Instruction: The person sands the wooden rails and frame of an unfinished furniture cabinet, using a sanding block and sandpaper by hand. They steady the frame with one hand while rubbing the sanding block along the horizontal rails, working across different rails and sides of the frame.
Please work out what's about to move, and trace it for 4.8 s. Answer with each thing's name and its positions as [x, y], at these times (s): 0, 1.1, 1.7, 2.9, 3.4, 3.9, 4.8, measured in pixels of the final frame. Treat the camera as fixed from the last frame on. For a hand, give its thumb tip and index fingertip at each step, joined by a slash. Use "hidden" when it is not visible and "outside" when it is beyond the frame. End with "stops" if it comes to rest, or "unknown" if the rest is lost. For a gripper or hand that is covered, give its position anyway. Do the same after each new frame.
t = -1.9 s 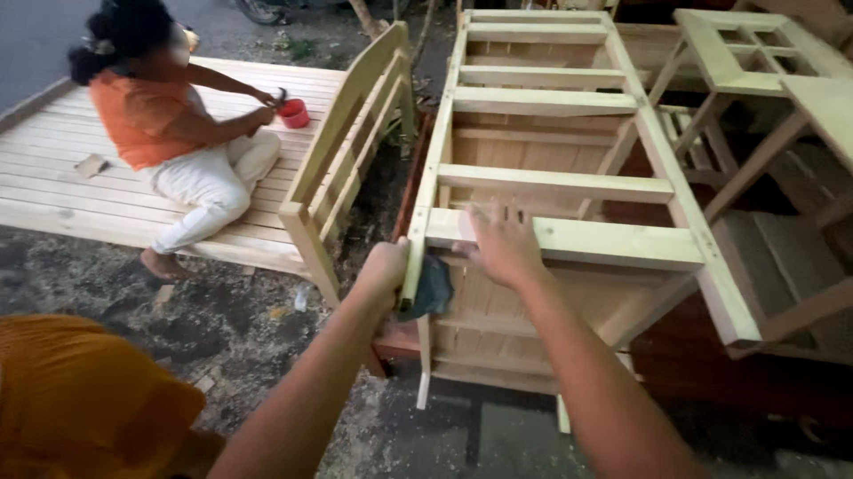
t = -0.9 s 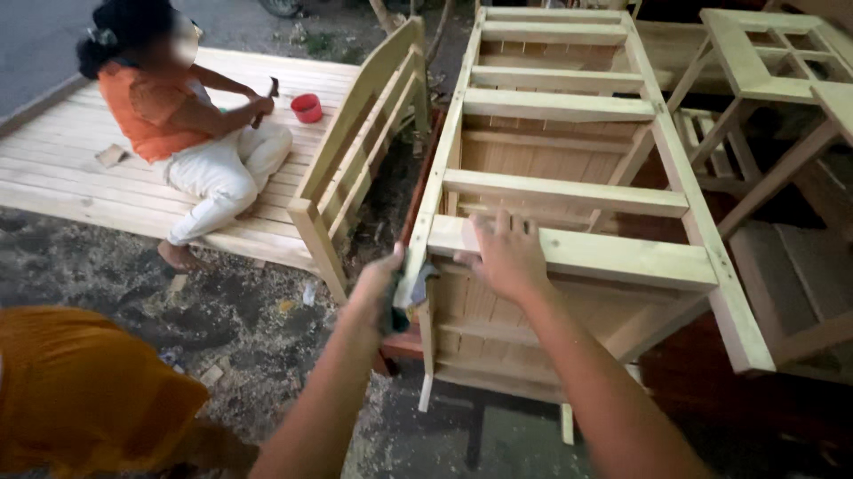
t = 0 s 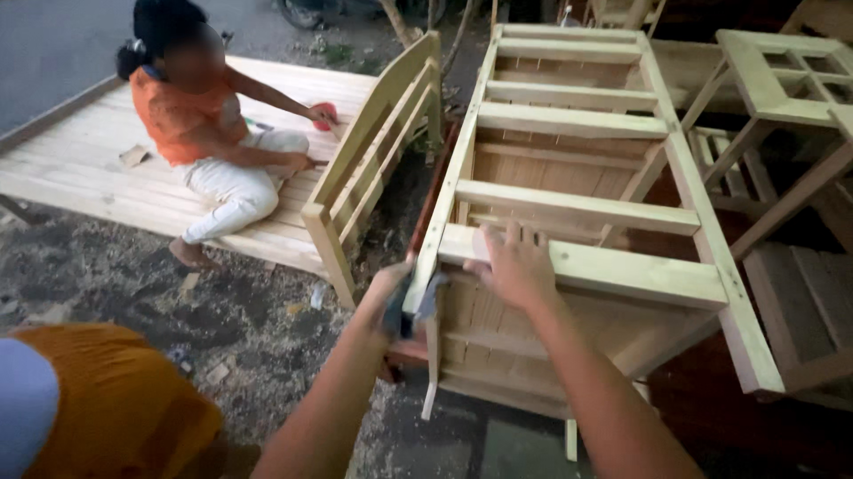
tan-backed dark sandpaper sheet: [407, 306] [409, 254] [401, 282] [399, 287] [410, 286] [451, 184] [467, 188]
left hand: [411, 261]/[432, 279] [439, 301]/[436, 259] [432, 316]/[429, 277] [431, 329]/[433, 287] [409, 319]/[419, 293] [464, 199]/[455, 199] [469, 219]/[478, 206]
right hand: [465, 267]/[485, 225] [471, 268]/[487, 225] [467, 263]/[487, 223] [467, 266]/[487, 223] [465, 263]/[486, 225] [470, 267]/[491, 224] [473, 285]/[516, 244]

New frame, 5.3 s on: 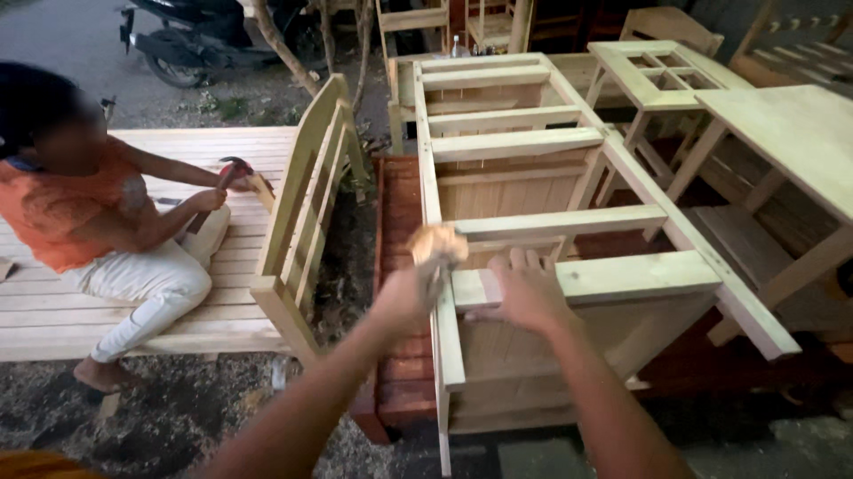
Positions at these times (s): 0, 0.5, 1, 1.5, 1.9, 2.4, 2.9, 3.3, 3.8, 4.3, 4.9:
tan-backed dark sandpaper sheet: [437, 247] [429, 233] [420, 264] [430, 255] [429, 161] [439, 223] [437, 133] [447, 193] [454, 222] [482, 235] [444, 195]
left hand: [443, 275]/[448, 255] [436, 267]/[423, 242] [427, 269]/[431, 281] [442, 290]/[432, 256] [437, 182]/[428, 162] [437, 263]/[443, 234] [432, 155]/[444, 141] [432, 204]/[457, 199] [427, 219]/[449, 211] [458, 255]/[472, 229] [438, 210]/[451, 208]
right hand: [468, 321]/[496, 272] [472, 314]/[476, 276] [466, 318]/[465, 279] [476, 329]/[472, 285] [465, 335]/[464, 288] [464, 262]/[479, 232] [481, 275]/[482, 259] [492, 246]/[501, 250] [497, 251]/[510, 251] [501, 254]/[515, 242] [500, 249]/[503, 251]

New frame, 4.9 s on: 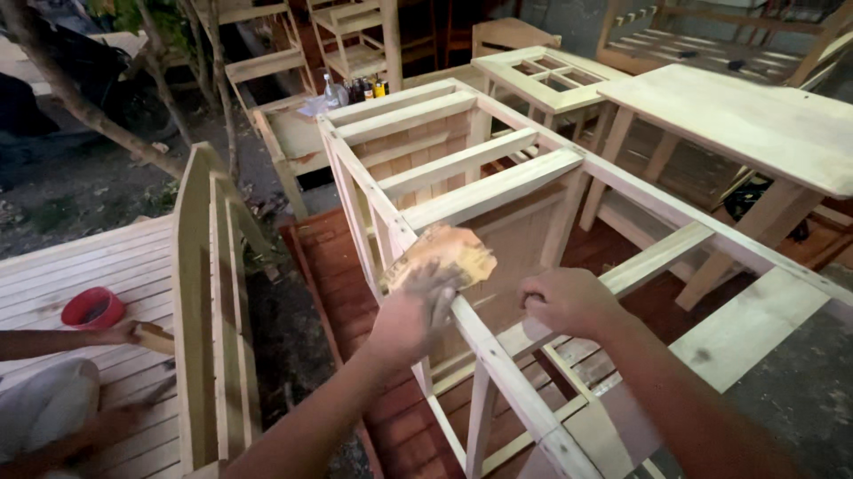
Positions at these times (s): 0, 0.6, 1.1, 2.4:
tan-backed dark sandpaper sheet: [443, 261] [443, 255] [456, 260] [448, 326]
left hand: [445, 282]/[451, 272] [443, 278]/[439, 282] [449, 298]/[446, 292] [460, 299]/[448, 304]

